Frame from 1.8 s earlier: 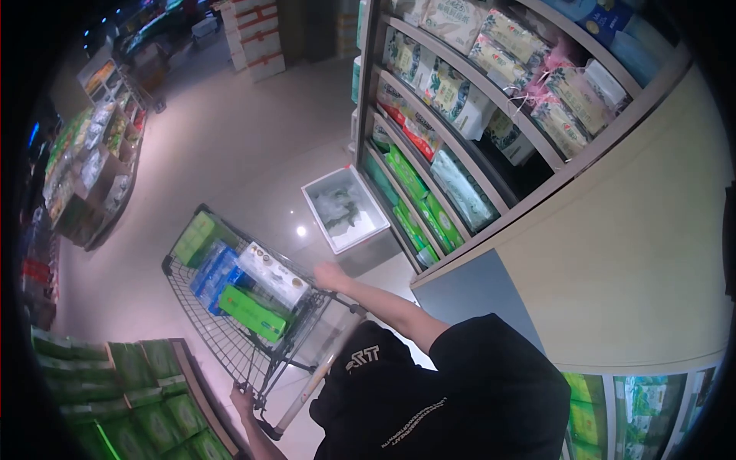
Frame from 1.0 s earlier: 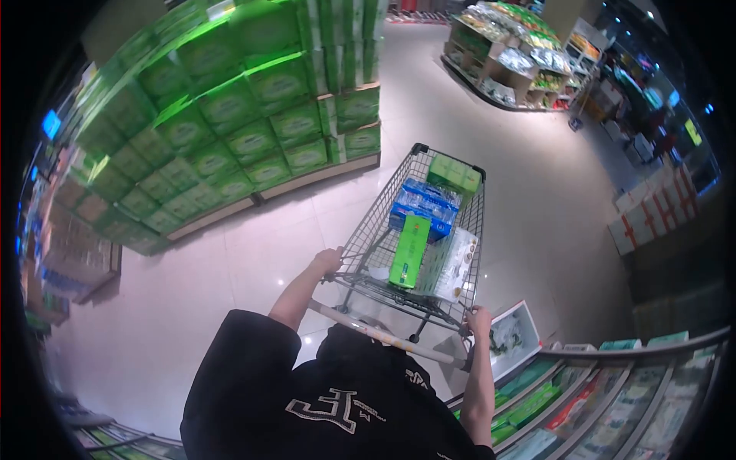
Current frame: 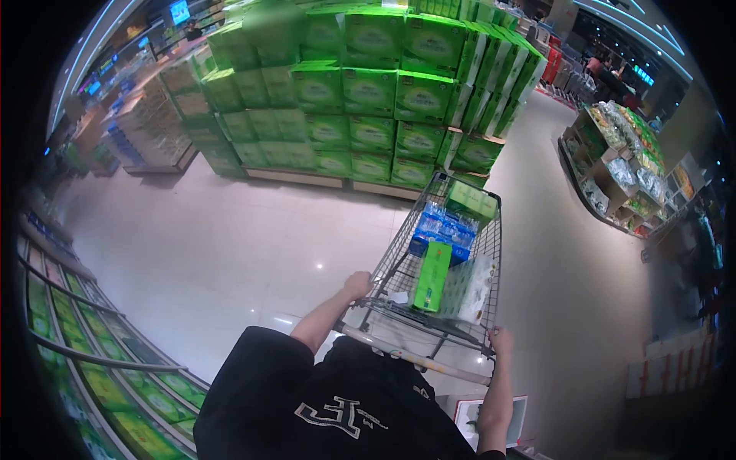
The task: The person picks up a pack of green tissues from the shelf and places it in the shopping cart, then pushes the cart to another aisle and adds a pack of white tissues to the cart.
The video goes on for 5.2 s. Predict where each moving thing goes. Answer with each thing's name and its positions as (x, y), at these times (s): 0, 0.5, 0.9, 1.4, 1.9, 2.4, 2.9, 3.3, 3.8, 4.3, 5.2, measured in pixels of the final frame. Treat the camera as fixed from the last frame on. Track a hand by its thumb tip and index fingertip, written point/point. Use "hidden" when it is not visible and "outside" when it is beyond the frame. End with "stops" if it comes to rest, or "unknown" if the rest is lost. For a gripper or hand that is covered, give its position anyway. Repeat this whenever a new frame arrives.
metal shopping cart: (437, 269) (463, 281) (493, 298) (538, 327) (570, 350) (587, 364) (559, 326) (563, 333) (481, 243) (512, 247) (509, 232)
large bright green tissue pack: (432, 276) (460, 300) (487, 319) (535, 344) (570, 373) (593, 392) (570, 359) (581, 363) (498, 254) (533, 260) (536, 238)
left hand: (370, 285)/(368, 282) (390, 329)/(386, 320) (422, 359)/(416, 328) (482, 400)/(474, 379) (528, 419)/(515, 400) (577, 433)/(550, 421) (539, 414)/(537, 397) (523, 429)/(535, 403) (463, 320)/(476, 291) (470, 358)/(502, 320) (470, 308)/(471, 278)
right hand: (490, 332)/(495, 328) (528, 335)/(529, 327) (533, 386)/(538, 377) (586, 394)/(602, 375) (609, 432)/(617, 416) (632, 424)/(635, 411) (626, 386)/(658, 359) (644, 386)/(672, 356) (592, 287)/(614, 264) (631, 303)/(649, 277) (643, 306)/(655, 290)

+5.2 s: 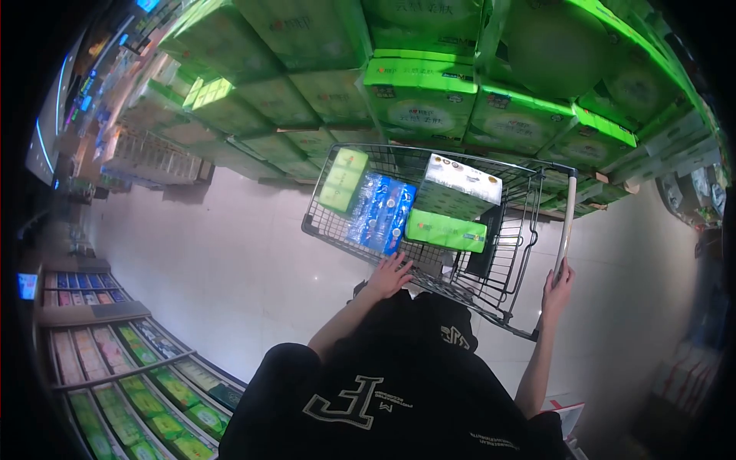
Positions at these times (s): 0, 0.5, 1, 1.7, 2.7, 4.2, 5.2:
metal shopping cart: (435, 228) (423, 216) (423, 213) (420, 213) (428, 213) stops
large bright green tissue pack: (446, 231) (434, 223) (435, 222) (433, 221) (441, 222) (447, 202) (442, 224)
left hand: (410, 280)/(411, 261) (339, 231)/(315, 207) (349, 204)/(324, 171) (332, 200)/(314, 173) (344, 207)/(327, 175) (418, 202)/(413, 191) (408, 233)/(411, 198)
right hand: (554, 272)/(566, 259) (548, 268)/(561, 255) (442, 273)/(450, 273) (445, 279)/(450, 278) (435, 264)/(441, 236) (437, 263)/(447, 239) (473, 253)/(478, 225)

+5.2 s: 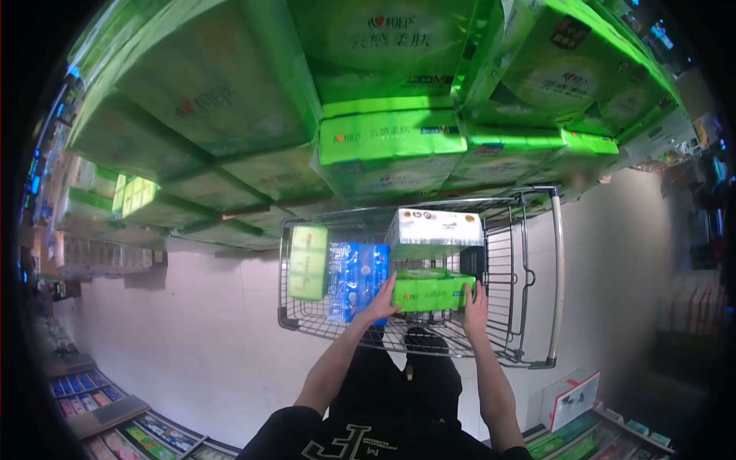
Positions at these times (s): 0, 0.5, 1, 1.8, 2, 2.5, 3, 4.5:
large bright green tissue pack: (434, 291) (428, 289) (435, 313) (394, 307) (418, 198) (417, 87) (404, 75) (404, 71)
left hand: (401, 309)/(394, 271) (401, 306)/(399, 275) (393, 336)/(392, 296) (290, 302)/(303, 242) (237, 232)/(245, 113) (315, 84)/(269, 18) (350, 174)/(297, 135) (306, 281)/(294, 263)
right hand: (471, 309)/(471, 282) (472, 293)/(464, 268) (489, 321)/(486, 288) (457, 332)/(472, 277) (532, 260)/(552, 184) (509, 122)/(537, 65) (449, 131)/(505, 101) (424, 305)/(431, 290)

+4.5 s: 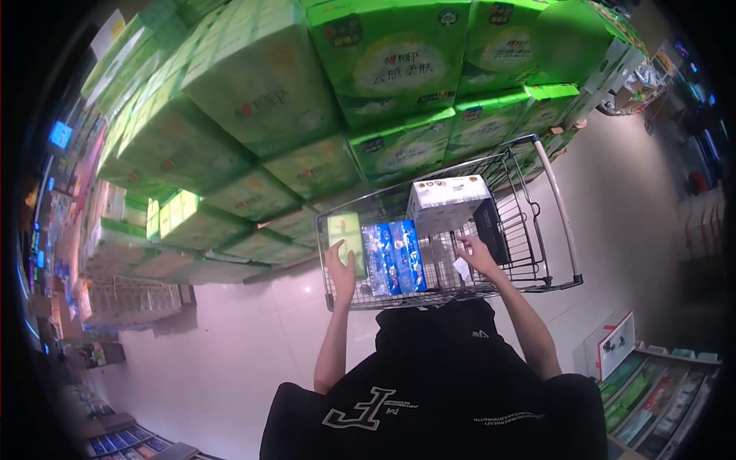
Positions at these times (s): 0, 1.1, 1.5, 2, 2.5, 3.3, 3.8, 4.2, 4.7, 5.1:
metal shopping cart: (439, 236) (436, 242) (435, 244) (434, 255) (453, 263) (467, 265) (459, 254) (469, 260) (464, 254) (465, 252)
left hand: (354, 253)/(340, 240) (368, 298)/(350, 272) (370, 300)/(351, 276) (368, 307)/(351, 286) (406, 316)/(397, 309) (461, 306)/(450, 306) (459, 298)/(443, 300) (506, 266)/(485, 282) (495, 262)/(479, 281) (489, 263)/(474, 281)
right hand: (456, 251)/(459, 238) (448, 294)/(451, 293) (447, 295)/(451, 295) (443, 308)/(447, 302) (558, 248)/(557, 239) (559, 250)/(562, 229) (549, 259)/(550, 238) (533, 261)/(528, 254) (524, 250)/(518, 245) (505, 227)/(500, 222)

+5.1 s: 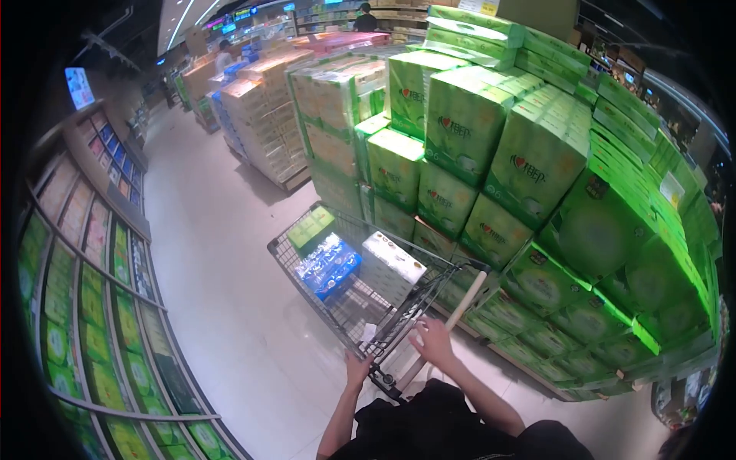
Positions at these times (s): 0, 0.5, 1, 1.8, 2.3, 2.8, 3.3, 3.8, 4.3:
metal shopping cart: (362, 287) (361, 278) (351, 266) (330, 261) (323, 250) (318, 238) stops
left hand: (371, 356)/(346, 345) (355, 353)/(344, 349) (336, 330)/(330, 332) (305, 320)/(304, 323) (292, 306)/(293, 312) (286, 286)/(278, 284) (389, 130)/(393, 127) (413, 98)/(425, 100) (399, 107)/(416, 107)
right hand: (412, 338)/(415, 328) (433, 322)/(434, 309) (428, 293)/(421, 285) (401, 276)/(404, 263) (385, 262)/(389, 250) (380, 250)/(384, 239) (452, 157)/(464, 144) (452, 153)/(486, 151) (447, 167)/(483, 156)

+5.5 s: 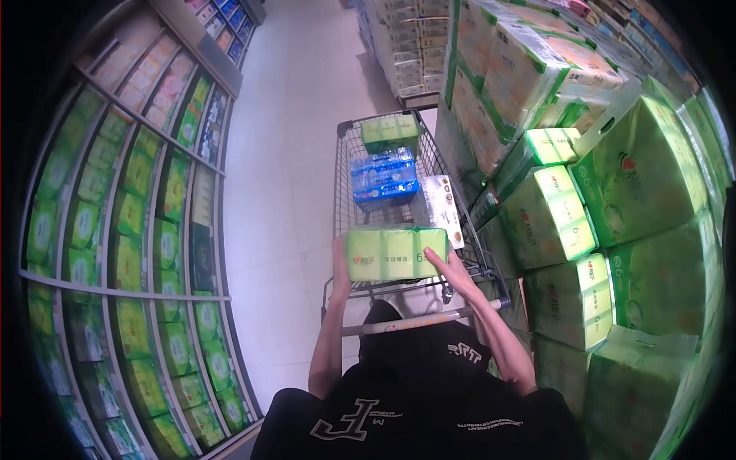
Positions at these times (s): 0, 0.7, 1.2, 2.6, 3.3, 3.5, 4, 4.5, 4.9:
metal shopping cart: (397, 219) (397, 219) (397, 219) (416, 212) (401, 183) (395, 170) (372, 143) (364, 127) (364, 124)
pale green tissue six-pack: (397, 255) (393, 257) (398, 254) (409, 238) (394, 209) (386, 195) (363, 164) (352, 146) (355, 137)
left hand: (346, 241)/(355, 238) (372, 251)/(372, 249) (378, 260)/(378, 255) (347, 272)/(340, 268) (334, 247)/(330, 241) (329, 233)/(324, 227) (316, 200)/(310, 195) (309, 177)/(304, 173) (308, 166)/(304, 163)
right hand: (429, 251)/(438, 238) (405, 261)/(429, 249) (414, 272)/(423, 263) (487, 270)/(494, 260) (470, 240)/(478, 230) (463, 226)/(470, 215) (442, 191)/(449, 183) (428, 170)/(435, 164) (425, 161)/(431, 155)

